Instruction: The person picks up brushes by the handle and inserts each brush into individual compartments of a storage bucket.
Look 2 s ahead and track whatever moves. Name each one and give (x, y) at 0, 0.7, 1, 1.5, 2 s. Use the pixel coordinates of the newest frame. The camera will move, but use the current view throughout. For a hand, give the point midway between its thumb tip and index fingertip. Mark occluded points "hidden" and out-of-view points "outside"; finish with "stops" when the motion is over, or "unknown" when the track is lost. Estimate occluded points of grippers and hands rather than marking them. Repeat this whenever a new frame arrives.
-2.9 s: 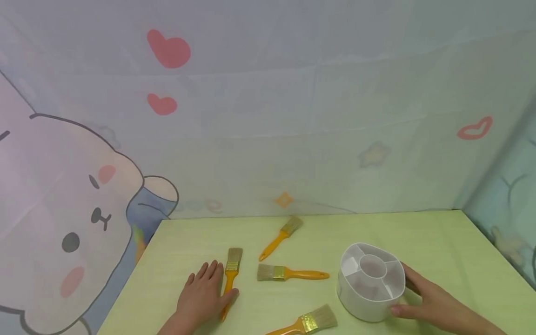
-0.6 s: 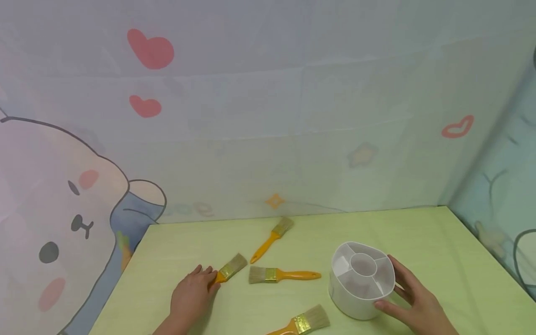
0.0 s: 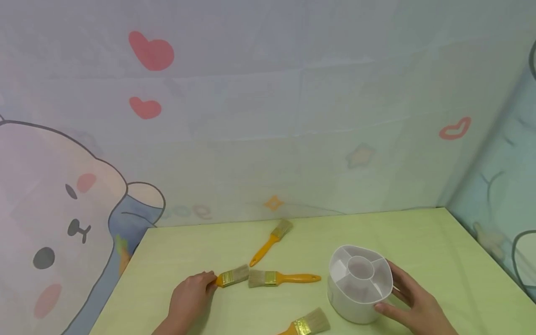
yellow-handled paintbrush: (217, 282) (215, 275) (225, 264) (258, 250) (295, 238)
left hand: (219, 277) (216, 270) (225, 262) (258, 247) (293, 238)

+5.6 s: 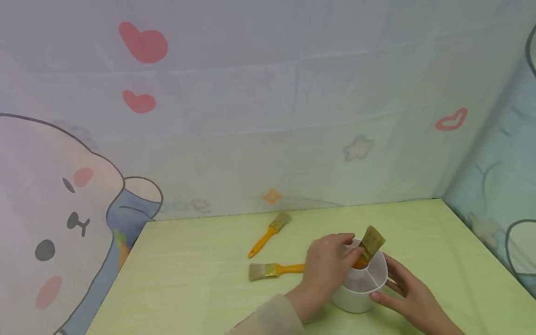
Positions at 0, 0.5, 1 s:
left hand: (352, 238) (329, 235) (310, 237)

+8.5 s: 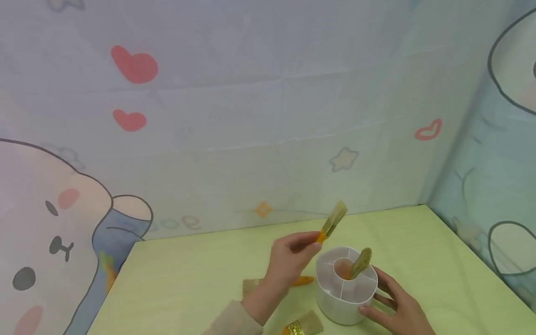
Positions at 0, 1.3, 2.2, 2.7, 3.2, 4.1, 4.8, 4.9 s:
yellow-handled paintbrush: (322, 237) (336, 242) (327, 257) (321, 264) stops
left hand: (316, 235) (328, 243) (320, 253) (312, 255) (302, 263) (282, 271) (278, 277) (278, 277)
right hand: (357, 277) (356, 277) (355, 276) (355, 278) (357, 279) (360, 289) (364, 272) (363, 269)

